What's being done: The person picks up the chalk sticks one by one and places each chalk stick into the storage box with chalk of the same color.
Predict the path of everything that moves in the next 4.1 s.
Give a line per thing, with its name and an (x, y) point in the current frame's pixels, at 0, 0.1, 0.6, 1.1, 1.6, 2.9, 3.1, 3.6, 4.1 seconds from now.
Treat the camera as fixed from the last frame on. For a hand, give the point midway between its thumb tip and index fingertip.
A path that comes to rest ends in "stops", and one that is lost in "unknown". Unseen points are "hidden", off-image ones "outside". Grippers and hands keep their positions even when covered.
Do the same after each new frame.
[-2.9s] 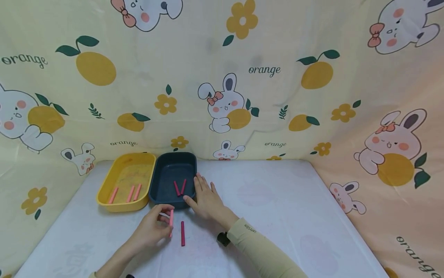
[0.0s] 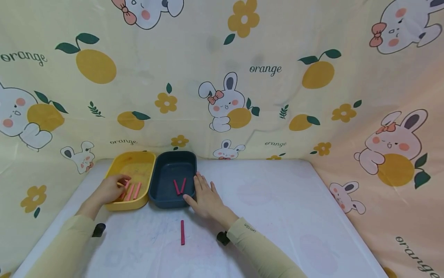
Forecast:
left hand: (132, 184) (132, 185) (131, 188) (133, 187) (137, 182) (161, 191) (167, 199) (181, 220) (188, 229)

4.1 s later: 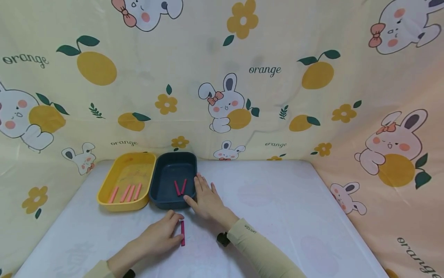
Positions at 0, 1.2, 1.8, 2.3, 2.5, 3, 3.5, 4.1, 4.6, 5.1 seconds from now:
dark red chalk stick: (182, 233) (183, 231) (185, 230) (185, 228) (185, 225) (181, 214) (175, 199) (172, 187) stops
left hand: (188, 229) (192, 231) (193, 231) (193, 229) (193, 225) (189, 212) (180, 195) (177, 181) (177, 179) (178, 182)

